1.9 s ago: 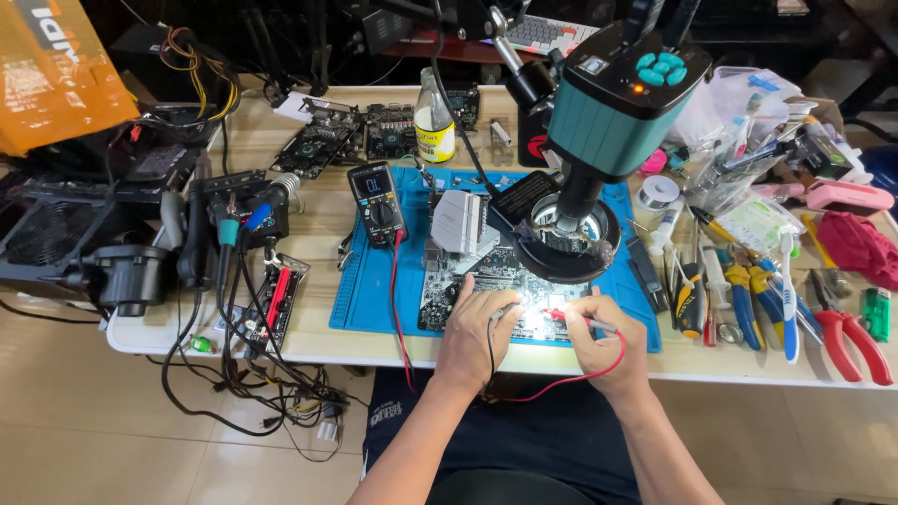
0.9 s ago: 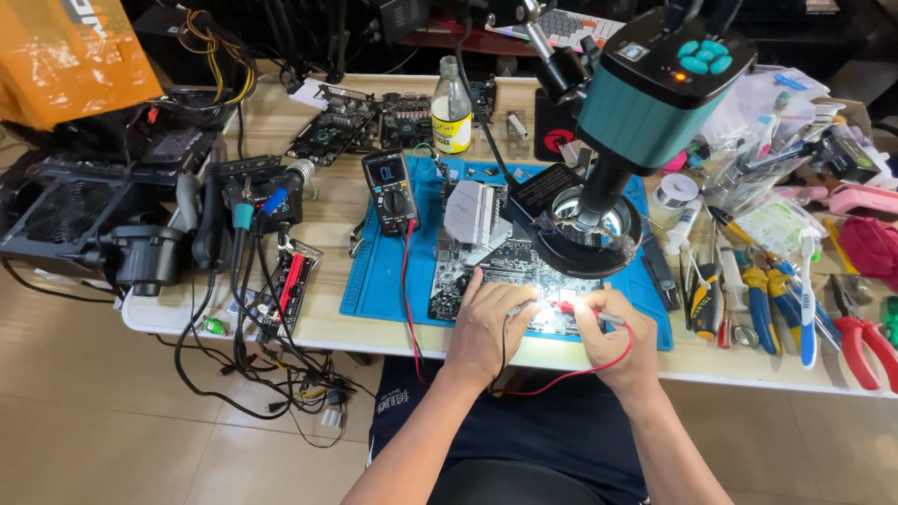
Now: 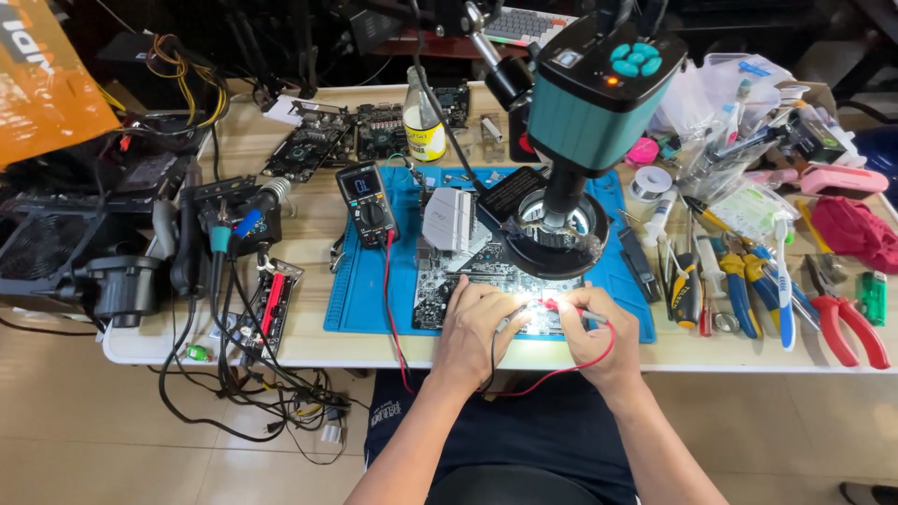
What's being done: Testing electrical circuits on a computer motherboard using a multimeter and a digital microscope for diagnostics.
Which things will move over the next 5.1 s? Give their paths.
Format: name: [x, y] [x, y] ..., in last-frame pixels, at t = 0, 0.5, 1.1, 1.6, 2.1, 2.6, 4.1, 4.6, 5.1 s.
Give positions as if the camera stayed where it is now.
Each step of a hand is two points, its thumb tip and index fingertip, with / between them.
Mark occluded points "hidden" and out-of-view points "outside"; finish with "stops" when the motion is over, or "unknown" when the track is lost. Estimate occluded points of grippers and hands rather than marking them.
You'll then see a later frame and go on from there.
red multimeter probe: [574, 310] [591, 297] [597, 294] [598, 294] [596, 293] [590, 310] [566, 314] stops
right hand: [560, 303]/[563, 306] [580, 287]/[577, 273] [588, 290]/[587, 271] [588, 288]/[586, 269] [590, 285]/[581, 269] [583, 297]/[571, 297] [550, 311]/[554, 308] stops

